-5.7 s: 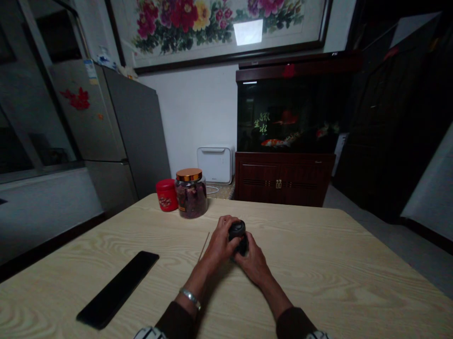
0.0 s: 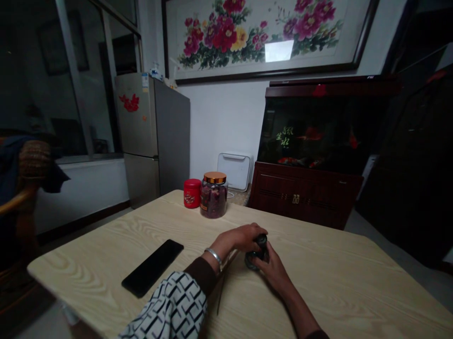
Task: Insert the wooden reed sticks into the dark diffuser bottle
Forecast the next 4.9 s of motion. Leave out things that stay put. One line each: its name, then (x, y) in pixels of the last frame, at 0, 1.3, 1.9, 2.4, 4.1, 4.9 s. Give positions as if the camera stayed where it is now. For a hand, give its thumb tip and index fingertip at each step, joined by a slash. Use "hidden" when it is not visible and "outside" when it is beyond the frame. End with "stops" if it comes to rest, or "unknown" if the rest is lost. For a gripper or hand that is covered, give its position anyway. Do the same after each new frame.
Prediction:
round black bottle cap: (260, 239) (262, 240) (246, 244) (258, 303) stops
thin wooden reed stick: hidden hidden hidden hidden (221, 247) (247, 205)
left hand: (259, 252)/(269, 236) (261, 256)/(266, 232) (257, 255)/(245, 237) (266, 338)/(252, 300) (215, 254)/(214, 253) (248, 208)/(247, 208)

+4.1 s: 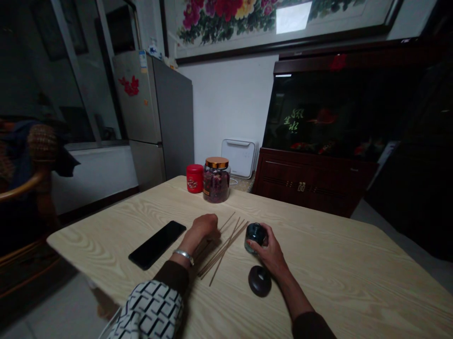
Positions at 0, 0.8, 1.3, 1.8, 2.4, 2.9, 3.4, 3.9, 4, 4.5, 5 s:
thin wooden reed stick: (221, 229) (247, 187) (253, 196) (255, 206) (253, 203) stops
thin wooden reed stick: hidden hidden hidden hidden hidden (228, 241) (225, 201) (232, 194) (232, 195) (239, 199) (250, 202)
left hand: (215, 235)/(215, 234) (248, 191)/(247, 191) (254, 202)/(253, 202) (254, 216)/(255, 217) (232, 244)/(224, 242) (230, 248)/(226, 247) (232, 205)/(230, 209) (241, 202)/(240, 204) (242, 203)/(241, 205) (246, 207)/(245, 209) (255, 218)/(255, 219)

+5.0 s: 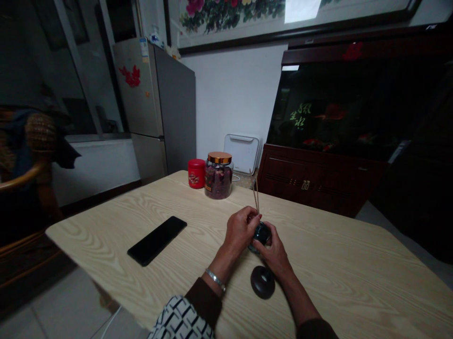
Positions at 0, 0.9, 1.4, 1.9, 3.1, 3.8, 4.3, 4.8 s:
thin wooden reed stick: hidden hidden hidden (235, 231) (232, 193) (252, 196) (255, 201) hidden
left hand: (259, 216)/(259, 218) (232, 247)/(228, 240) (232, 239)/(232, 238) (232, 236)/(232, 234) (237, 201)/(236, 199) (254, 209)/(256, 208) (259, 218)/(261, 218) (228, 239)/(223, 236)

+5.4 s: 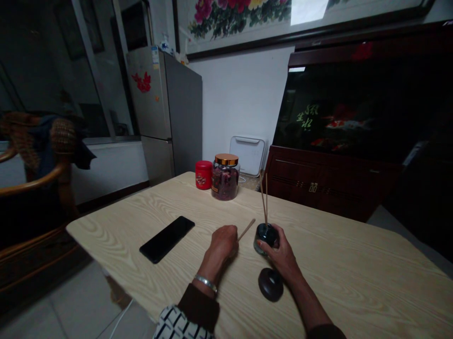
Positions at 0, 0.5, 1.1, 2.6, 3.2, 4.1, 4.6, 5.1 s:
thin wooden reed stick: hidden (237, 235) (235, 208) (259, 191) (263, 198) hidden hidden hidden
thin wooden reed stick: hidden hidden hidden hidden hidden (242, 236) (242, 222) (247, 220)
left hand: (232, 241)/(236, 239) (231, 238)/(234, 237) (235, 210)/(234, 207) (263, 206)/(261, 204) (264, 218)/(264, 215) (237, 241)/(238, 240) (239, 227)/(240, 227) (247, 211)/(242, 205)

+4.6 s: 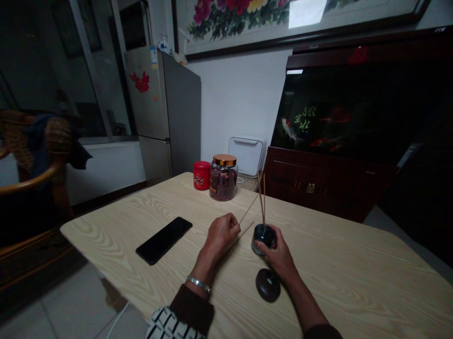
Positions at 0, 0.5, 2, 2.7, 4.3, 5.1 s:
thin wooden reed stick: (239, 223) (245, 221) (261, 201) hidden hidden hidden
thin wooden reed stick: (237, 239) (237, 239) (237, 239) (237, 239) (242, 230) (247, 187)
left hand: (237, 228)/(238, 228) (244, 211)/(240, 206) (265, 221)/(265, 220) (237, 222)/(234, 224) (237, 235)/(237, 232) (250, 194)/(248, 195)

